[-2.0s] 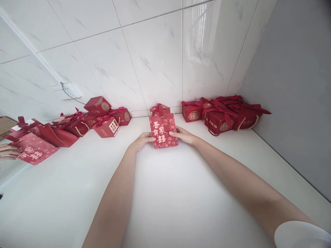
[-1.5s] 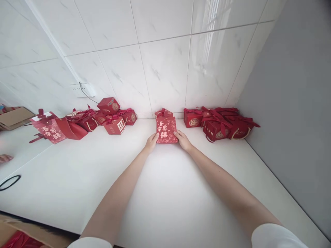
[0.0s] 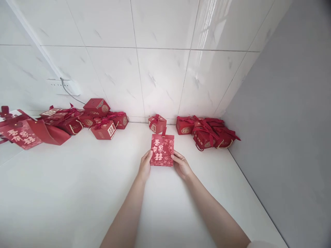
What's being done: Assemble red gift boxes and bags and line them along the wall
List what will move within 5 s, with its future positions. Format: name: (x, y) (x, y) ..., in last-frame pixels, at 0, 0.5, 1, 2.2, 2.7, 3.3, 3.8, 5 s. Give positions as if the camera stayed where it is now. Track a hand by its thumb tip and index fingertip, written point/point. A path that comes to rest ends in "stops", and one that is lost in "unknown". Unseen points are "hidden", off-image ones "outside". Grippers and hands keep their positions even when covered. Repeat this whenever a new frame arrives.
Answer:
red floral triangular gift bag: (162, 150) (166, 144) (173, 142) (169, 143) (168, 144) (171, 142) stops
left hand: (153, 151)/(157, 148) (152, 145)/(159, 144) (163, 148)/(164, 144) (164, 152)/(164, 142) (162, 150)/(165, 144) (160, 147)/(164, 144) (161, 147)/(166, 144) (163, 147)/(165, 144)
right hand: (172, 155)/(168, 149) (167, 160)/(173, 144) (170, 158)/(179, 145) (173, 156)/(172, 144) (171, 157)/(173, 145) (176, 155)/(185, 145) (183, 151)/(182, 143) (182, 151)/(182, 145)

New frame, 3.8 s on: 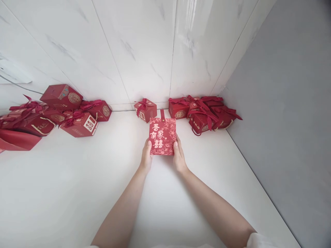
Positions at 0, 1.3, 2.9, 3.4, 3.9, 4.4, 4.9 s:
left hand: (151, 141)/(157, 136) (152, 141)/(156, 136) (166, 150)/(162, 136) (163, 149)/(161, 135) (158, 148)/(159, 136) (159, 148)/(155, 135) (163, 149)/(158, 139)

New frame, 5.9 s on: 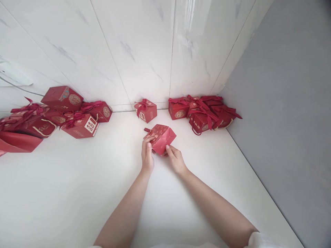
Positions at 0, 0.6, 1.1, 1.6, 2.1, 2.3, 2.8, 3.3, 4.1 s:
red floral triangular gift bag: (162, 138) (158, 132) (157, 135) (159, 136) (162, 148) (165, 154) (167, 157) (167, 157) (163, 156)
left hand: (149, 143)/(155, 138) (145, 143)/(155, 136) (145, 141)/(147, 135) (149, 141)/(149, 134) (152, 148)/(151, 138) (150, 148)/(157, 143) (160, 150)/(159, 148) (160, 149)/(159, 148) (137, 143)/(157, 142)
right hand: (167, 146)/(161, 151) (174, 146)/(169, 141) (172, 146)/(176, 141) (172, 145)/(175, 140) (174, 148)/(180, 135) (176, 151)/(179, 138) (176, 151)/(172, 148) (183, 151)/(179, 150) (169, 173)/(169, 176)

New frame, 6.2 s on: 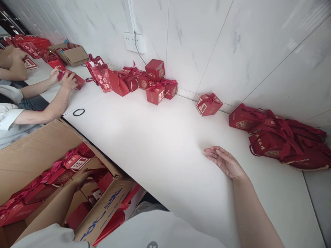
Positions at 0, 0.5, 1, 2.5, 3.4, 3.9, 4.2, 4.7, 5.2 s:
red gift box with ribbon bow and red cord handle: (267, 144) (267, 144) (267, 144) (267, 144) (267, 144) (206, 147) (207, 147) (202, 145) (201, 150)
right hand: (217, 150)/(212, 150) (217, 148)/(212, 147) (218, 146)/(214, 145) (232, 135)/(227, 134) (298, 138)/(295, 125) (247, 141)/(239, 143) (244, 144)/(243, 150) (245, 152)/(245, 156) (240, 155)/(235, 151)

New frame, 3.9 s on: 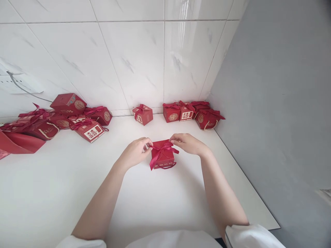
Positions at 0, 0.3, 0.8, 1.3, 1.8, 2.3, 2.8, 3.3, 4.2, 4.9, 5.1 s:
red gift box with ribbon bow and red cord handle: (163, 154) (164, 154) (158, 156) (160, 160) (160, 158) (161, 157) (154, 156) stops
left hand: (151, 148)/(153, 148) (152, 146)/(152, 147) (150, 144)/(152, 143) (158, 150)/(152, 154) (151, 149)/(147, 156) (158, 151)/(152, 154) (147, 152)/(142, 156) (150, 147)/(149, 148) (152, 152)/(150, 154) stops
right hand: (172, 140)/(170, 144) (171, 144)/(174, 148) (172, 151)/(174, 154) (173, 154)/(169, 152) (171, 143)/(169, 141) (163, 147)/(160, 150) (161, 165)/(158, 171) (160, 167)/(162, 169) (153, 168)/(143, 170) (146, 167)/(142, 170) (141, 168)/(140, 172)

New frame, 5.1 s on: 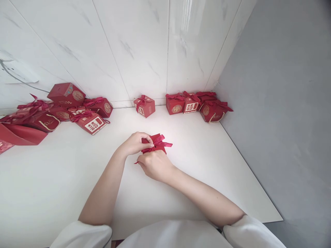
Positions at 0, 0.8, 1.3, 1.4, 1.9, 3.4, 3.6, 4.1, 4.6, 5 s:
red gift box with ribbon bow and red cord handle: (155, 147) (154, 147) (154, 149) (155, 149) (156, 149) (153, 155) (154, 155) (154, 156) (151, 156) (149, 158)
left hand: (154, 146)/(153, 147) (155, 145)/(153, 146) (152, 139)/(153, 141) (154, 142)/(153, 143) (156, 144)/(153, 146) (149, 151)/(143, 155) (149, 152)/(142, 156) (149, 151)/(141, 156) (146, 150)/(139, 156) (140, 151)/(131, 155)
right hand: (143, 161)/(142, 164) (146, 170)/(143, 176) (169, 132)/(168, 137) (170, 134)/(169, 139) (168, 144)/(174, 147) (158, 146)/(162, 151) (159, 146)/(163, 153) (160, 148)/(166, 152) (159, 148)/(164, 152) (158, 149)/(163, 153)

